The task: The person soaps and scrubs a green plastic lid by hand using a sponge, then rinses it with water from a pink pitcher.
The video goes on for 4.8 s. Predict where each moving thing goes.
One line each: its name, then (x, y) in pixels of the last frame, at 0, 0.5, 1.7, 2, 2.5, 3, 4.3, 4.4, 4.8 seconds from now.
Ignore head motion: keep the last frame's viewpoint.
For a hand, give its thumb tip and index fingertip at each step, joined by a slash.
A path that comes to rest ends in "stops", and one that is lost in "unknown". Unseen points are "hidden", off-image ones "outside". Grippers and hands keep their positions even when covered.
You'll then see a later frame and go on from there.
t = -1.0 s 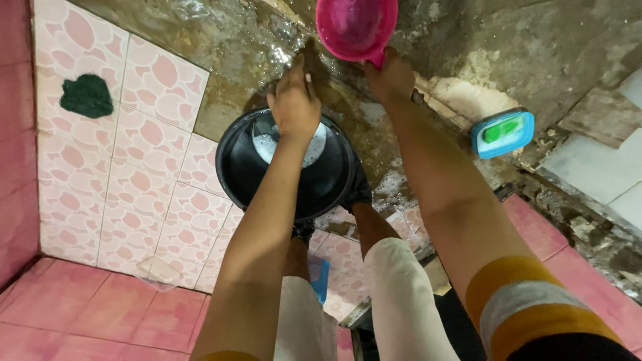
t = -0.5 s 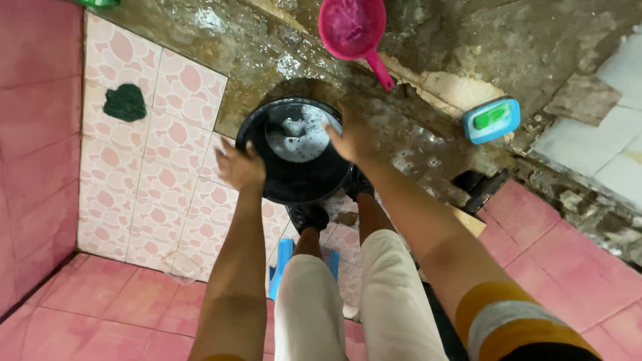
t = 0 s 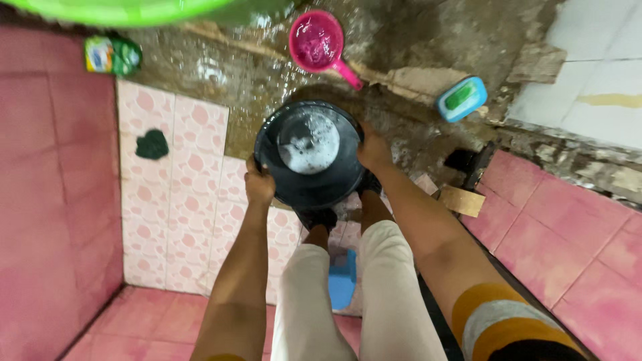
black plastic basin: (310, 153) (406, 145) (496, 62) stops
blue soap dish with green soap: (462, 99) (462, 99) (462, 99) (455, 104) (468, 121) (435, 194) outside outside outside
left hand: (265, 166)/(253, 152) (343, 142)/(332, 128) (393, 139)/(392, 135) (421, 115)/(417, 96) (426, 139)/(429, 125) (393, 188)/(381, 181) (257, 355)/(259, 352) (258, 354)/(258, 351) (243, 339)/(244, 340)
right hand: (362, 142)/(362, 122) (452, 136)/(457, 135) (447, 127)/(448, 122) (432, 124)/(433, 123) (452, 142)/(454, 142) (433, 198)/(437, 193) (261, 339)/(258, 329) (263, 335)/(260, 325) (248, 314)/(246, 305)

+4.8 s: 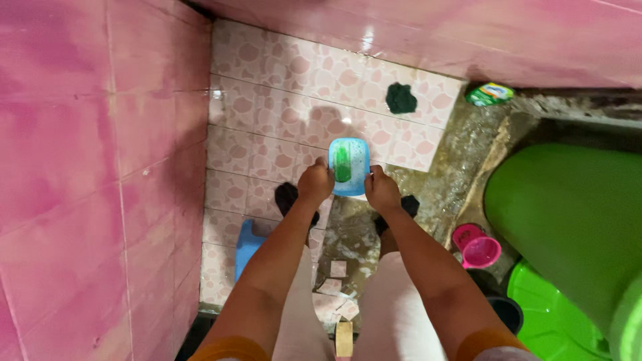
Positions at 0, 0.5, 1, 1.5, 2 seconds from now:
blue soap dish with green soap: (349, 166) (333, 108) (323, 85) (342, 129) (342, 129)
left hand: (331, 168)/(323, 167) (314, 116)/(308, 117) (310, 96)/(303, 99) (273, 82)/(265, 84) (255, 82)/(249, 80)
right hand: (366, 176)/(371, 171) (349, 118)/(352, 113) (337, 95)/(341, 92) (339, 81)/(341, 79) (317, 113)/(319, 113)

